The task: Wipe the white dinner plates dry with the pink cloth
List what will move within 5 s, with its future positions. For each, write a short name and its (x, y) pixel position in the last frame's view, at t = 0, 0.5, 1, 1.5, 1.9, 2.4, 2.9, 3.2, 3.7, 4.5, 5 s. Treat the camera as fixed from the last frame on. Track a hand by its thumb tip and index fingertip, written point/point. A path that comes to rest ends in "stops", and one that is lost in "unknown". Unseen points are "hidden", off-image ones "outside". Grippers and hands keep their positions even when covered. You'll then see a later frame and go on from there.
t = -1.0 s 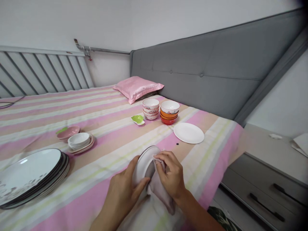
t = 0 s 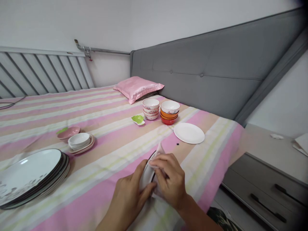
white floral plate with dark rim: (149, 173) (150, 171) (151, 170) (150, 164) (150, 167) (147, 179) (148, 180) (145, 182) (151, 179) (144, 182) (146, 180)
pink cloth: (158, 172) (166, 180) (169, 180) (168, 181) (170, 184) (167, 186) (165, 182) (157, 183) (167, 181) (154, 163) (155, 163)
left hand: (150, 182)/(147, 161) (152, 181)/(146, 161) (148, 177)/(143, 159) (145, 180)/(142, 172) (148, 177)/(143, 157) (148, 179)/(150, 162) (154, 187)/(157, 172) (155, 189)/(153, 178) (157, 193)/(157, 178) (153, 187)/(153, 174) (155, 188)/(152, 177)
right hand: (158, 166)/(150, 164) (164, 152)/(160, 149) (165, 149)/(159, 151) (168, 149)/(162, 150) (166, 150)/(161, 153) (162, 154)/(158, 154) (161, 157)/(159, 155) (152, 175)/(144, 176) (164, 152)/(161, 150) (155, 172)/(143, 169) (160, 164)/(147, 159)

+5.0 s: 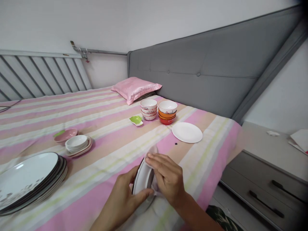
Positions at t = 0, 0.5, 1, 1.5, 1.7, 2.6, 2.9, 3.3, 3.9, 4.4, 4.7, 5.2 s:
white floral plate with dark rim: (143, 181) (146, 180) (144, 180) (140, 178) (142, 178) (144, 179) (142, 176) (141, 182) (146, 179) (147, 179) (142, 174) (146, 182)
pink cloth: (152, 164) (163, 187) (154, 168) (150, 165) (154, 174) (157, 185) (149, 166) (152, 163) (164, 185) (158, 176) (150, 165) (155, 176)
left hand: (152, 188)/(149, 178) (151, 187)/(151, 172) (153, 188)/(150, 176) (142, 186)/(146, 172) (148, 184)/(146, 168) (149, 187)/(148, 172) (142, 188)/(146, 179) (148, 189)/(148, 176) (150, 189)/(148, 165) (154, 194)/(151, 174) (147, 190)/(148, 178) (153, 194)/(151, 178)
right hand: (157, 164)/(144, 160) (163, 158)/(155, 151) (158, 167)/(146, 161) (148, 184)/(135, 184) (158, 169)/(146, 169) (159, 168)/(149, 166) (147, 191)/(135, 196) (150, 179)/(137, 178) (163, 158)/(157, 153) (163, 161)/(151, 159) (148, 186)/(135, 185) (155, 168)/(144, 163)

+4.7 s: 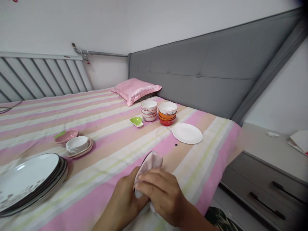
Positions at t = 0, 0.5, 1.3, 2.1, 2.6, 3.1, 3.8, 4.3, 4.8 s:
white floral plate with dark rim: (143, 175) (146, 183) (155, 171) (147, 177) (145, 179) (154, 163) (148, 178) (146, 177) (151, 175)
pink cloth: (151, 166) (156, 177) (168, 180) (166, 181) (160, 185) (170, 179) (166, 183) (158, 193) (163, 185)
left hand: (148, 190)/(149, 179) (154, 195)/(152, 179) (155, 191)/(152, 185) (145, 181)/(145, 165) (147, 183)/(145, 162) (149, 172)/(147, 167) (149, 175)/(151, 173) (150, 175)/(154, 167) (146, 168)/(151, 164)
right hand: (149, 186)/(136, 185) (155, 169)/(144, 164) (170, 149)/(165, 149) (166, 155)/(160, 154) (159, 165)/(151, 163) (174, 148)/(168, 145) (166, 159)/(159, 157) (154, 170)/(146, 158) (169, 154)/(168, 145)

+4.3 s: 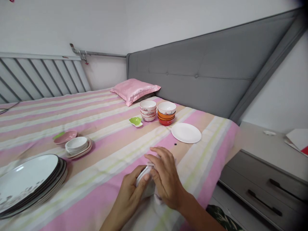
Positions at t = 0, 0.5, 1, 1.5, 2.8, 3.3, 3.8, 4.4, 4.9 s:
white floral plate with dark rim: (145, 176) (150, 174) (148, 173) (149, 174) (150, 174) (150, 170) (150, 168) (148, 175) (152, 174)
pink cloth: (158, 191) (163, 183) (162, 182) (158, 184) (165, 181) (156, 196) (157, 180) (167, 188) (167, 183)
left hand: (149, 174)/(154, 166) (145, 167)/(150, 163) (143, 164)/(147, 160) (148, 169)/(151, 162) (147, 168)/(150, 162) (145, 171)/(151, 162) (135, 168)/(148, 160) (133, 166)/(145, 157) (143, 169)/(151, 161)
right hand: (154, 169)/(146, 157) (168, 154)/(168, 144) (166, 156)/(163, 152) (157, 168)/(149, 164) (165, 157)/(161, 153) (151, 176)/(141, 171) (147, 183)/(138, 180) (166, 160)/(162, 158) (167, 153)/(164, 151)

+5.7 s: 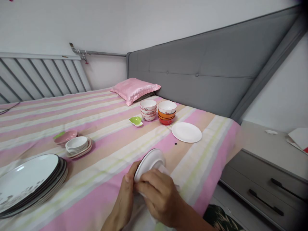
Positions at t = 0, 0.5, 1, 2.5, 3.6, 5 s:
white floral plate with dark rim: (149, 168) (147, 171) (147, 176) (142, 173) (145, 175) (151, 164)
pink cloth: (162, 173) (156, 202) (167, 183) (160, 209) (162, 191) (179, 164)
left hand: (128, 171)/(143, 160) (125, 171)/(143, 158) (128, 169)/(147, 157) (126, 157)/(137, 156) (140, 166)/(141, 155) (153, 180)/(161, 175)
right hand: (144, 189)/(135, 189) (148, 184)/(137, 183) (164, 156)/(160, 154) (144, 191)/(137, 191) (153, 164)/(150, 163) (185, 141)/(186, 140)

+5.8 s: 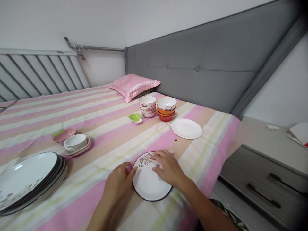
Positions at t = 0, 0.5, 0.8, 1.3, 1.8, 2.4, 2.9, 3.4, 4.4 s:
white floral plate with dark rim: (152, 176) (151, 176) (150, 176) (153, 175) (154, 173) (146, 156) (156, 158) (157, 160) (154, 159)
pink cloth: (166, 155) (162, 155) (165, 162) (164, 159) (166, 161) (156, 170) (155, 163) (167, 162) (163, 174)
left hand: (137, 166)/(134, 165) (143, 168)/(138, 166) (141, 164)/(140, 167) (143, 167)/(141, 167) (147, 175)/(143, 158) (143, 163)/(132, 149) (150, 168)/(144, 148) (150, 170)/(146, 150) (150, 171)/(140, 148)
right hand: (154, 167)/(150, 157) (152, 167)/(142, 162) (147, 172)/(138, 175) (156, 155)/(149, 155) (167, 163)/(162, 160) (157, 173)/(148, 171) (157, 162)/(147, 158) (168, 148)/(163, 145) (164, 172)/(158, 174)

